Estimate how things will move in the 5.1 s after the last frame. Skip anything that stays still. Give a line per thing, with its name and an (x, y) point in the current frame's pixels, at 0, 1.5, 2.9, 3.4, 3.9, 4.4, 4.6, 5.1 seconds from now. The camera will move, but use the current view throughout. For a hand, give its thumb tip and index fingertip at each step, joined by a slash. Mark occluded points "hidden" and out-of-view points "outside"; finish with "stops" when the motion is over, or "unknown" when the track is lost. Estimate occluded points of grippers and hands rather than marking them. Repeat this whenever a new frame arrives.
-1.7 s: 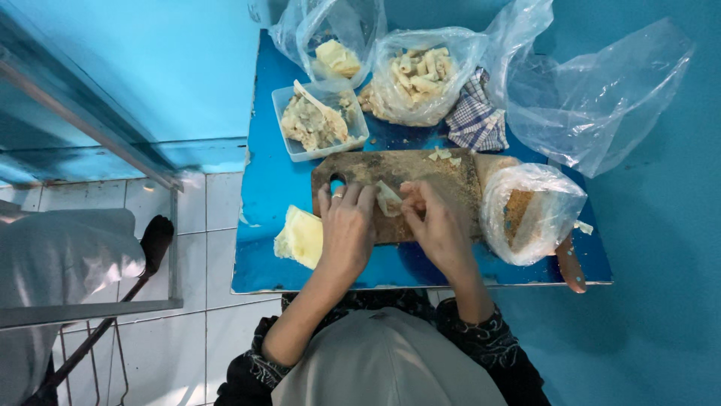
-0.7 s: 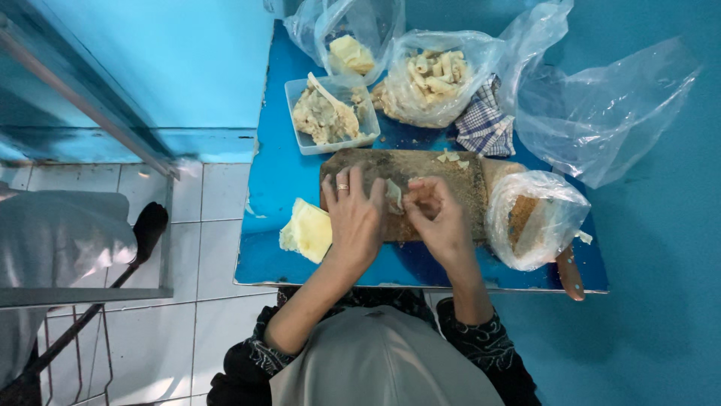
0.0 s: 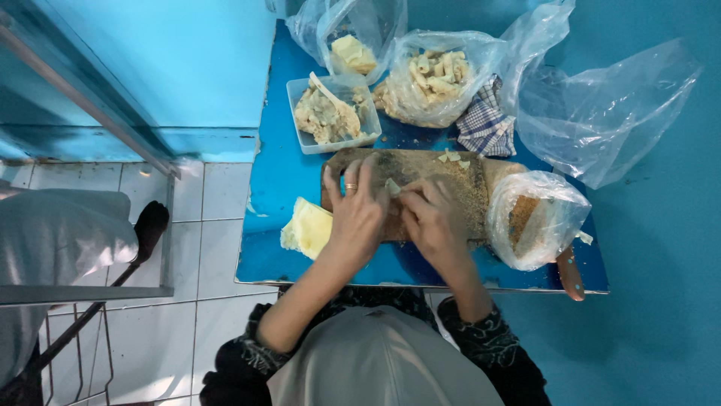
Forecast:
right hand: (405, 209)/(401, 197) (398, 201)/(402, 189) (399, 203)/(403, 195) (396, 203)/(399, 194) (420, 197)/(426, 178) (398, 206)/(403, 186) (396, 203)/(399, 195) (392, 204)/(399, 192)

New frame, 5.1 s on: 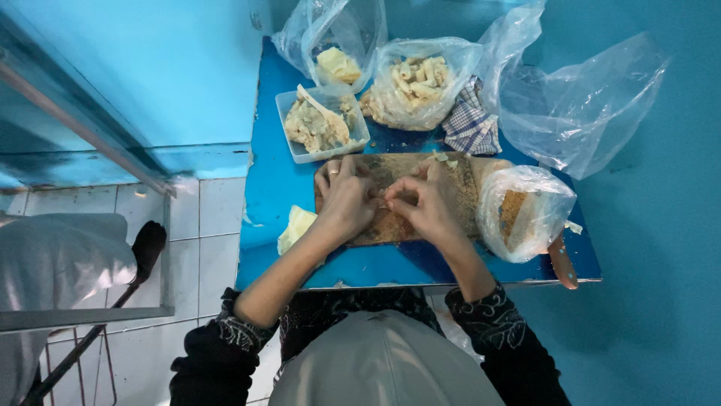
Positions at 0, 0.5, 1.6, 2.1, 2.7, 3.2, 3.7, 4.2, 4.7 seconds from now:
small rolled pastry wrapper: (381, 196) (380, 200) (383, 202) (386, 220) (375, 222) stops
left hand: (375, 207)/(375, 196) (363, 211)/(369, 189) (360, 213)/(362, 186) (378, 218)/(377, 209) (366, 229)/(361, 224) (365, 238)/(363, 234) (369, 233)/(362, 225) (366, 236)/(357, 234) (363, 226)/(361, 217)
right hand: (386, 205)/(391, 193) (386, 203)/(392, 194) (393, 206)/(388, 206) (392, 226)/(385, 224) (379, 237)/(378, 206) (390, 229)/(392, 212) (381, 231)/(389, 222) (382, 237)/(386, 223) (378, 219)/(390, 206)

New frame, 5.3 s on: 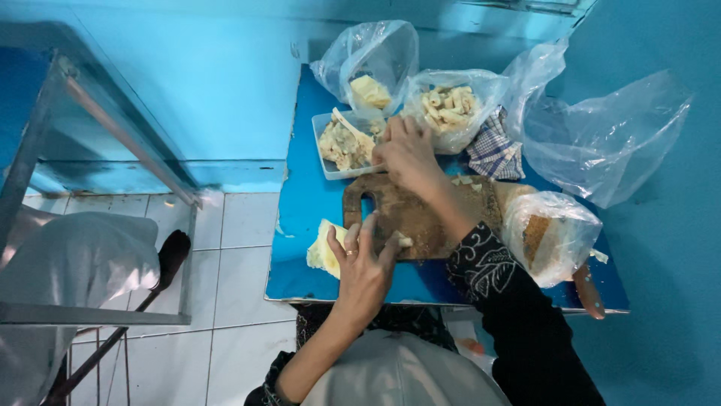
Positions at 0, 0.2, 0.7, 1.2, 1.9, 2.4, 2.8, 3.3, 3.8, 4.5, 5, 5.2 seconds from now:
small rolled pastry wrapper: (403, 240) (402, 241) (402, 240) (405, 240) (398, 230) (431, 188) (481, 74) hidden hidden hidden hidden hidden
stack of yellow pastry wrappers: (324, 248) (324, 248) (324, 248) (324, 248) (324, 248) (345, 251) (347, 257) (368, 248) (475, 196) (427, 237) (385, 235) (394, 245)
left hand: (388, 254)/(392, 240) (386, 256)/(390, 242) (384, 255)/(390, 237) (401, 245)/(395, 239) (372, 225)/(374, 202) (349, 244)/(334, 226) (351, 247)/(344, 232) (366, 243)/(356, 222) (367, 233)/(361, 220) (401, 242)/(397, 214) (384, 235)/(395, 237) (393, 238)/(403, 239)
right hand: (390, 166)/(378, 166) (397, 161)/(384, 160) (429, 242)/(395, 230) (408, 249)/(413, 238) (420, 243)/(409, 227) (436, 196)/(437, 189) (470, 90)/(485, 67) (378, 252)/(375, 202) (477, 198)/(489, 168) (446, 229)/(447, 198) (403, 247)/(405, 231) (421, 237)/(415, 232)

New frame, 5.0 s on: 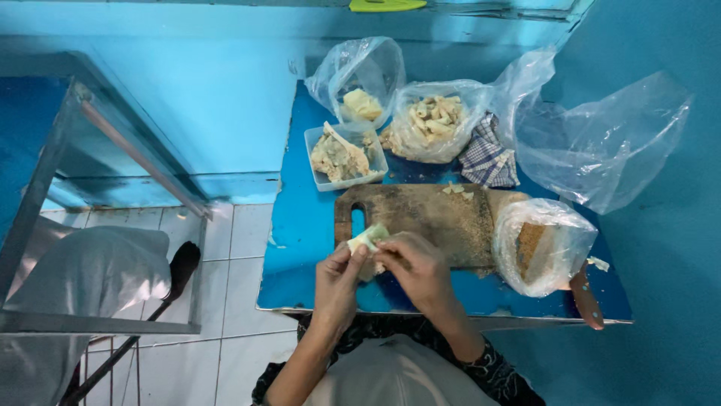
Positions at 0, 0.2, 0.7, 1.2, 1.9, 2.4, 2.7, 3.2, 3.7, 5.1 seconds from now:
stack of yellow pastry wrappers: (368, 247) (379, 256) (379, 263) (348, 252) (331, 258) (310, 263) stops
thin square pastry wrapper: hidden (391, 244) (403, 243) (396, 227) (398, 231) (391, 224) (395, 232) (392, 234) (393, 232) (406, 238)
left hand: (363, 248)/(376, 248) (371, 250)/(384, 251) (371, 251)/(379, 248) (338, 249)/(346, 239) (323, 258)/(309, 228) (387, 260)/(384, 233) (399, 261)/(383, 236) (398, 264)/(381, 240) (401, 269)/(384, 244) (377, 257)/(368, 241)
right hand: (382, 259)/(384, 243) (403, 248)/(398, 244) (429, 242)/(423, 234) (392, 250)/(400, 223) (430, 227)/(432, 218) (402, 255)/(397, 231) (398, 192)/(388, 167) (384, 171)/(362, 171) (411, 248)/(390, 215) (530, 258)/(534, 223)

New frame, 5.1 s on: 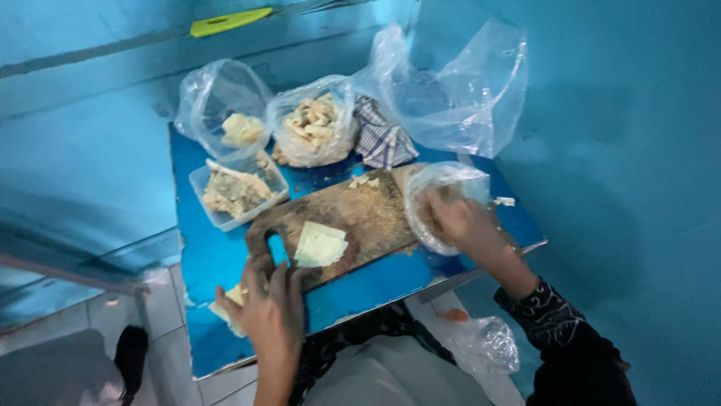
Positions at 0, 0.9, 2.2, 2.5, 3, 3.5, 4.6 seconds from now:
thin square pastry wrapper: (320, 245) (303, 244) (314, 243) (312, 244) (314, 243) (311, 238) (302, 253)
left hand: (297, 275)/(283, 263) (299, 266)/(292, 269) (308, 273)/(305, 263) (314, 265)/(307, 256) (310, 252)/(302, 241) (308, 258)/(300, 239) (282, 258)/(269, 249)
right hand: (441, 219)/(430, 186) (311, 255)/(314, 238) (334, 261)/(325, 250) (329, 265)/(329, 252) (321, 254)/(326, 246) (323, 256)/(325, 244) (299, 232)/(307, 218)

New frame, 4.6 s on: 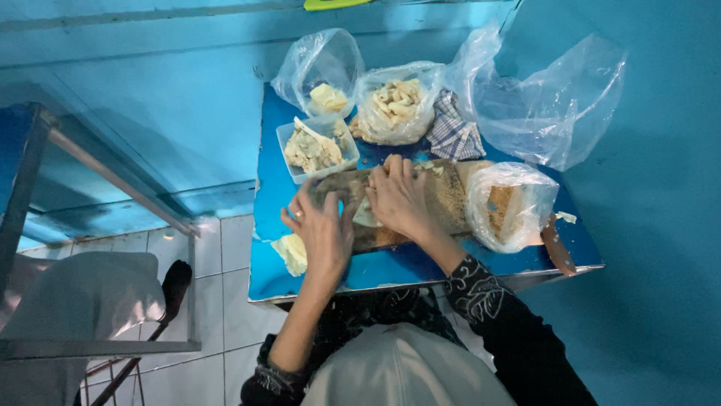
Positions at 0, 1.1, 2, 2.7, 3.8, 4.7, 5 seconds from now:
thin square pastry wrapper: (365, 213) (374, 202) (381, 203) (376, 206) (381, 203) (378, 199) (381, 216)
left hand: (350, 211)/(341, 200) (357, 220)/(346, 216) (371, 213)/(363, 199) (357, 214)/(349, 197) (370, 206)/(374, 180) (373, 222)/(370, 205) (371, 234)/(369, 223)
right hand: (367, 193)/(377, 183) (371, 186)/(379, 179) (486, 215)/(486, 206) (394, 206)/(394, 202) (393, 202)/(393, 196) (387, 216)/(389, 211) (385, 230)/(389, 224)

